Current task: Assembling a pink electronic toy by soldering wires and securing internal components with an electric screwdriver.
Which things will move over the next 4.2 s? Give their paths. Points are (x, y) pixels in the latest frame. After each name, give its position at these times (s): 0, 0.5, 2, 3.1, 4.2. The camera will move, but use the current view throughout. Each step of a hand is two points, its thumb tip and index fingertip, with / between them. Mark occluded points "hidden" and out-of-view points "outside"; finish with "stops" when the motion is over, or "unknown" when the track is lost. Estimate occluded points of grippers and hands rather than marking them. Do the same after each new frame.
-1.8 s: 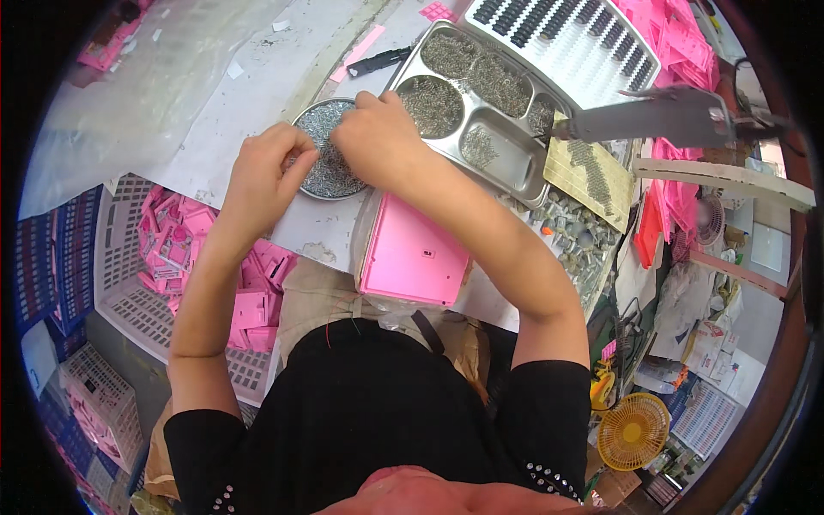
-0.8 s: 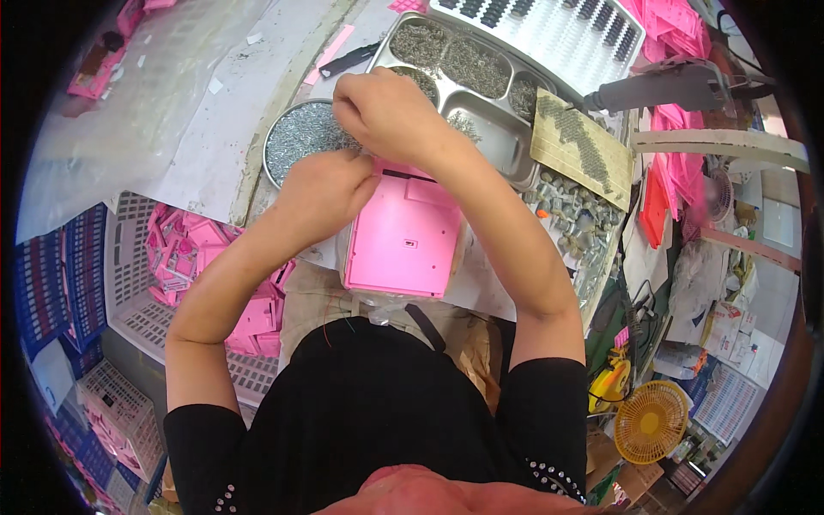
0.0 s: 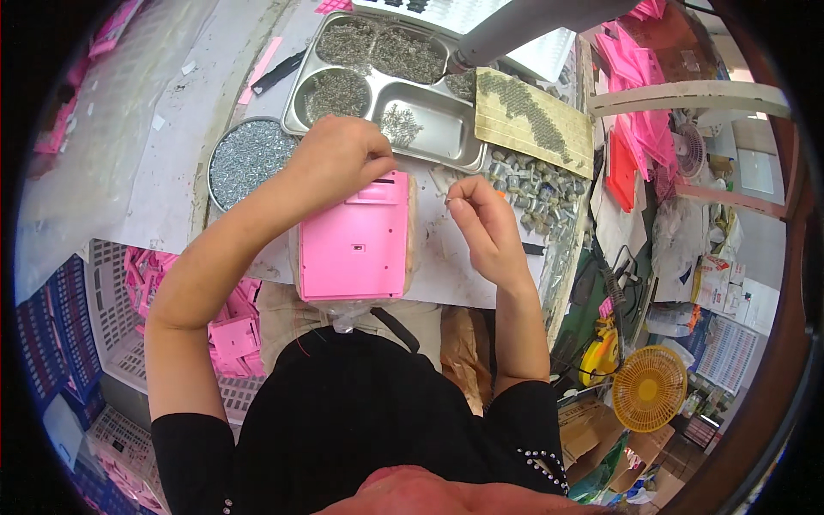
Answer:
gray electric screwdriver: (541, 15) (541, 15) (541, 15) (541, 15) (492, 70)
left hand: (388, 165)/(376, 162) (399, 182)/(377, 181) (369, 251)/(370, 242) (354, 241)/(361, 231) (326, 249)/(315, 250)
right hand: (448, 206)/(447, 203) (425, 223)/(429, 214) (389, 271)/(394, 263) (406, 253)/(410, 241) (384, 157)/(381, 54)

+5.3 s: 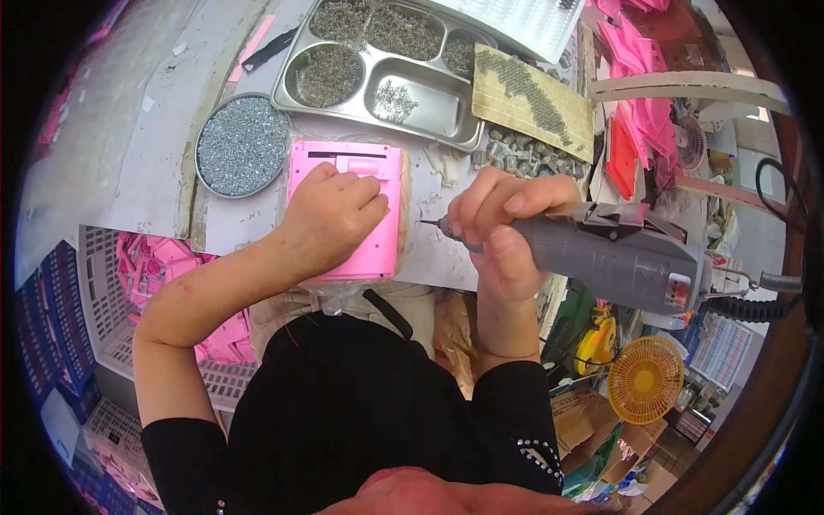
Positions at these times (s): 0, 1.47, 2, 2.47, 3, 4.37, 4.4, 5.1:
gray electric screwdriver: (592, 257) (550, 320) (550, 311) (525, 331) (534, 334) (504, 118) (515, 113) (487, 204)
left hand: (371, 216)/(372, 209) (369, 272)/(369, 266) (240, 133)/(230, 133) (285, 199)/(281, 188) (342, 256)/(347, 244) (348, 260)/(343, 256) (347, 258)/(345, 253) (321, 237)/(312, 227)
right hand: (486, 238)/(516, 198) (442, 322)/(466, 284) (455, 300)/(481, 265) (417, 312)/(439, 287) (397, 310)/(424, 301) (391, 118)/(408, 98) (402, 120)/(418, 96) (327, 241)/(341, 190)

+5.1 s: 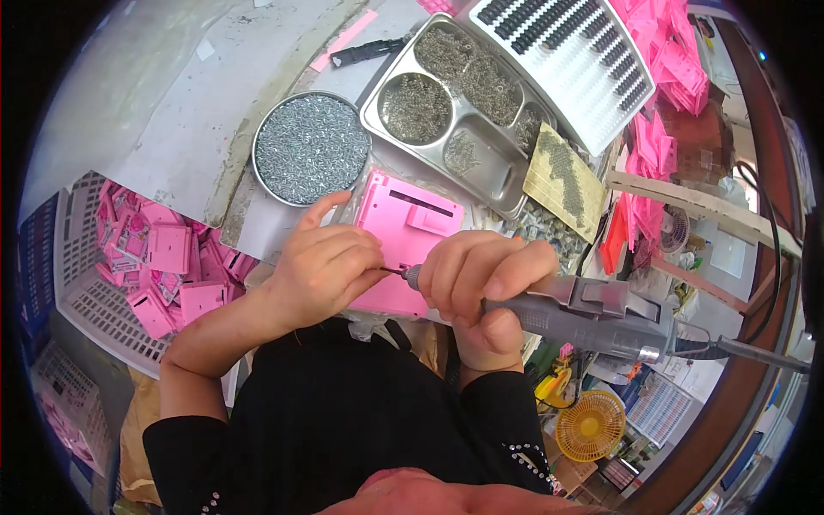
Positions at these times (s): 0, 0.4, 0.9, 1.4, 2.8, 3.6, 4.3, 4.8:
gray electric screwdriver: (566, 314) (546, 210) (504, 207) (506, 232) (469, 345) (475, 378) (578, 312) (516, 211)
left hand: (376, 271)/(375, 262) (329, 200)/(323, 200) (328, 209)/(321, 211) (339, 225)/(338, 218) (324, 153)/(320, 150) (334, 293)/(342, 281) (355, 283)/(383, 268) (356, 283)/(384, 257)
right hand: (491, 334)/(498, 292) (454, 190)/(476, 168) (388, 166)/(423, 163) (389, 205)/(416, 194) (352, 320)/(371, 301) (377, 371)/(392, 341) (496, 276)/(499, 245) (418, 173)/(437, 164)

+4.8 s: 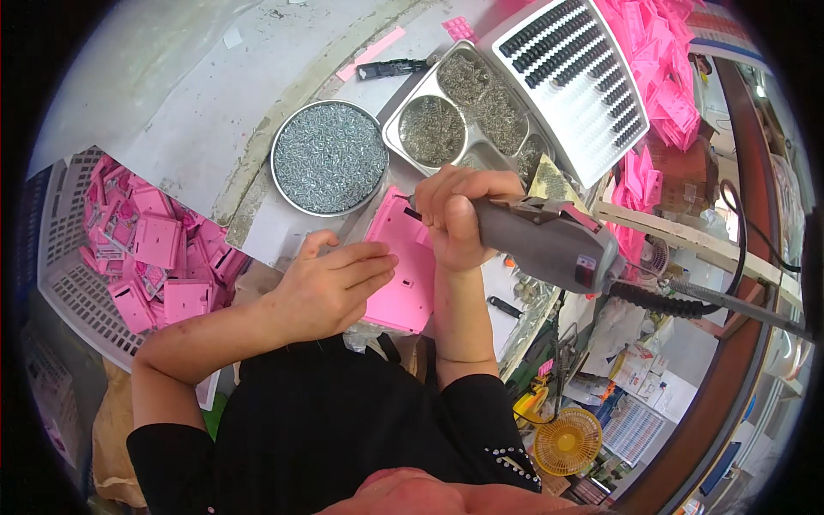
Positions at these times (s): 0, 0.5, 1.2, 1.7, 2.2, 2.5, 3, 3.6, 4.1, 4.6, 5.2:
pink toy with closed back cover: (402, 263) (402, 263) (402, 263) (402, 263) (402, 263) (402, 263) (402, 263) (231, 311) hidden hidden hidden
gray electric screwdriver: (530, 239) (524, 227) (566, 353) (564, 313) (532, 288) (568, 328) (539, 365) (585, 359) (594, 324) (600, 328) (655, 185)
open pink toy shell with circuit board: hidden hidden hidden hidden hidden hidden hidden hidden hidden outside (435, 151)
left hand: (358, 295)/(389, 272) (355, 294)/(387, 270) (416, 264)/(450, 237) (408, 261)/(444, 231) (414, 263)/(445, 233) (417, 262)/(446, 230) (423, 247)/(441, 221) (240, 291)/(242, 250) outside outside (317, 150)/(339, 148)
right hand: (448, 198)/(462, 190) (431, 188)/(446, 177) (521, 338)/(528, 310) (506, 279)/(524, 265) (491, 266)/(507, 259) (522, 310)/(535, 281) (472, 335)/(485, 317) (557, 351)/(567, 321) (556, 317)/(563, 290) (550, 310)/(565, 292) (426, 261)/(437, 207)

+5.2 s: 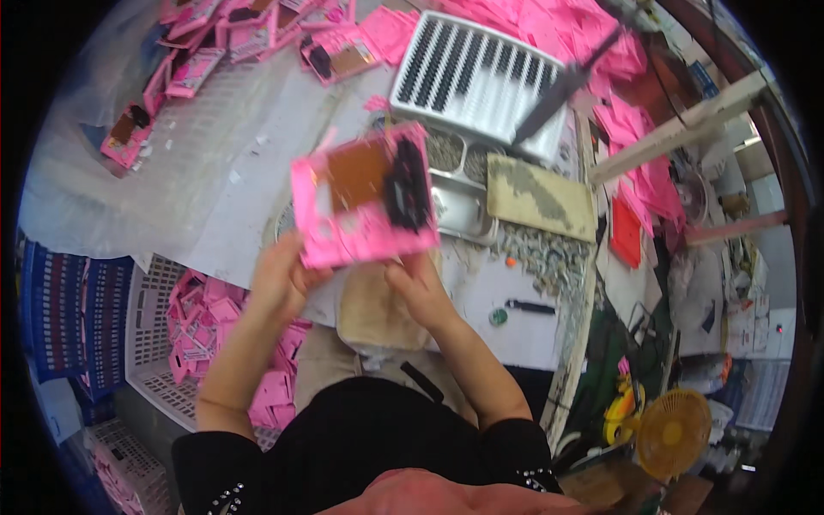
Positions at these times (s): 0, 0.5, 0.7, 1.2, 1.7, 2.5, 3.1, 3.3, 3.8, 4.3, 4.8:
open pink toy shell with circuit board: (364, 196) (389, 292) (390, 283) (392, 291) stops
left hand: (294, 226)/(312, 222) (381, 352)/(385, 332) (381, 343)/(385, 324) (370, 346)/(379, 330) (394, 346)/(400, 325) (388, 368)/(405, 354) (347, 362)/(339, 360) (348, 383)/(343, 373) (345, 352)/(345, 341) stops
right hand: (386, 272)/(389, 234) (417, 272)/(434, 275) (417, 266)/(438, 268) (425, 282)/(438, 281) (424, 325)/(427, 319) (422, 403)/(413, 383) (358, 348)/(354, 327) (353, 351)/(354, 333) (461, 239)/(464, 231) (467, 89)/(468, 85) (418, 333)/(419, 324)

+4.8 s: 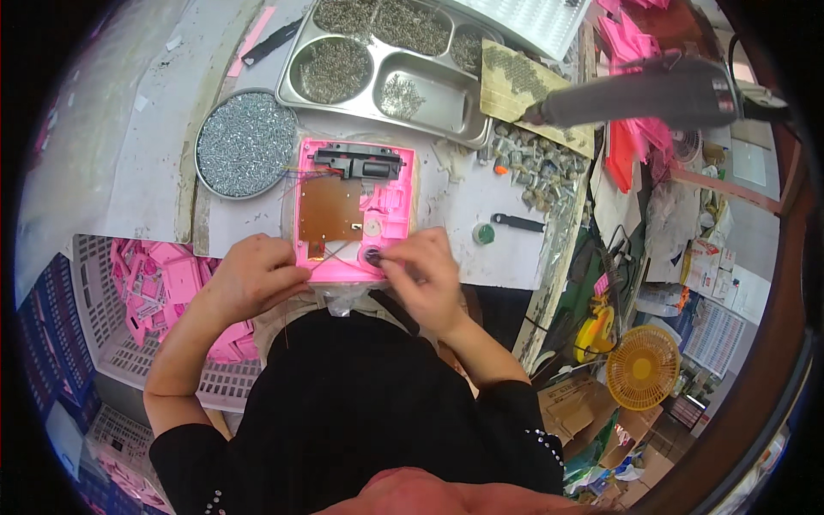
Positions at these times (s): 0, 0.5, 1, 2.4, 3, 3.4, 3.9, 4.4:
white plastic part with stem: hidden hidden hidden (441, 221) (411, 242) (386, 233) (375, 230) (371, 227)
left hand: (302, 288)/(302, 276) (300, 286)/(302, 275) (293, 294)/(301, 274) (397, 202)/(406, 205) (353, 222)/(360, 212) (339, 241)/(344, 228) (342, 236)/(345, 226) (354, 211)/(354, 205)
right hand: (392, 260)/(394, 249) (372, 266)/(374, 254) (445, 189)/(463, 174) (443, 238)/(446, 212) (412, 255)/(416, 231) (400, 248)/(400, 229) (389, 242)/(391, 228) (392, 243)/(389, 232)

